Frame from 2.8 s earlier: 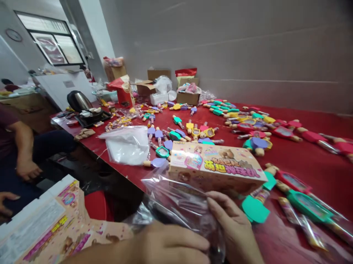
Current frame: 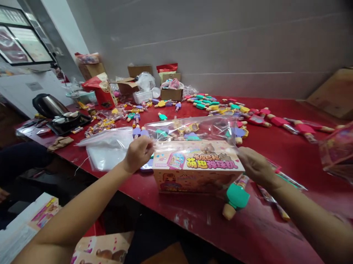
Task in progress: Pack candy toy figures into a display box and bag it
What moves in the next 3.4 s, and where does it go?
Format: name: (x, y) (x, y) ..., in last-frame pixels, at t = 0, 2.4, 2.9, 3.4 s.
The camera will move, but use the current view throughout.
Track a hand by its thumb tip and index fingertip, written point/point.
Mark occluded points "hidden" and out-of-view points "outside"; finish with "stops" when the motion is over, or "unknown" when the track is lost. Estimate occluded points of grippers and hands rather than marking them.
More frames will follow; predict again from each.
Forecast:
printed cardboard display box: (197, 167) (195, 205) (236, 221) (247, 215)
clear plastic bag: (194, 132) (196, 224) (250, 207) (277, 201)
left hand: (151, 145)/(151, 148) (162, 229)/(158, 230) (158, 161)/(165, 156) outside/(246, 252)
right hand: (238, 156)/(234, 161) outside outside outside

